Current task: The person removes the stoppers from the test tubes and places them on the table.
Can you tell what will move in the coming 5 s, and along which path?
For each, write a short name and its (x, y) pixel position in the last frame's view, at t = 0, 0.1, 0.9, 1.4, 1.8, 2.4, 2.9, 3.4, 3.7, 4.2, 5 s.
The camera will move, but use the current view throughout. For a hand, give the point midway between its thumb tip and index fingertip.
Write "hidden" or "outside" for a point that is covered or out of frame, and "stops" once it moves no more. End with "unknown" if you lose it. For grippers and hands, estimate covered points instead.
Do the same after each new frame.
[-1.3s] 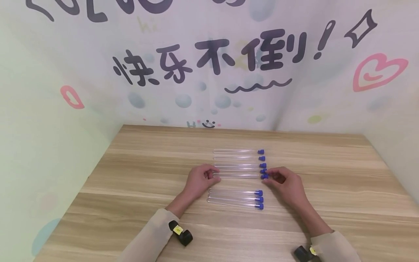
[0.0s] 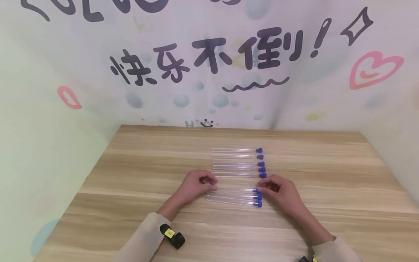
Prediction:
blue stopper: (257, 191) (257, 188) (258, 183) (259, 182) (259, 181) (260, 182) (261, 181) (261, 181) (259, 182) (258, 186) (260, 182)

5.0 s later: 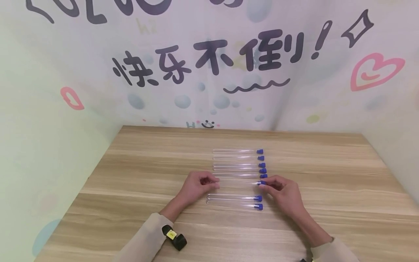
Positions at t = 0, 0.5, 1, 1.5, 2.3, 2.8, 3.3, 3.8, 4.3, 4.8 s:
left hand: (217, 183) (217, 181) (216, 180) (218, 180) (218, 181) (219, 181) (219, 180) (217, 180) (218, 188) (219, 192)
right hand: (260, 185) (259, 185) (266, 182) (265, 182) (263, 183) (263, 182) (263, 181) (269, 172) (265, 185) (256, 196)

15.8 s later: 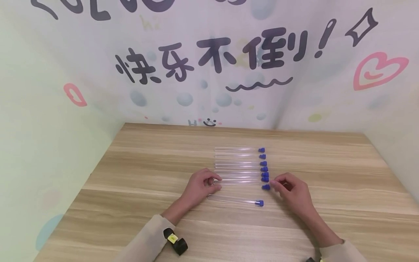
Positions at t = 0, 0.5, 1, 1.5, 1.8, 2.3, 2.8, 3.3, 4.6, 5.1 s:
clear test tube: (234, 200) (234, 200) (234, 200) (236, 195) (237, 196) (239, 195) (239, 196) (237, 194) stops
blue stopper: (260, 203) (260, 203) (260, 203) (262, 196) stops
left hand: (221, 183) (218, 185) (219, 197) (220, 195) (221, 195) (223, 198) (223, 199) (221, 192) stops
right hand: (271, 183) (268, 190) (259, 204) (261, 199) stops

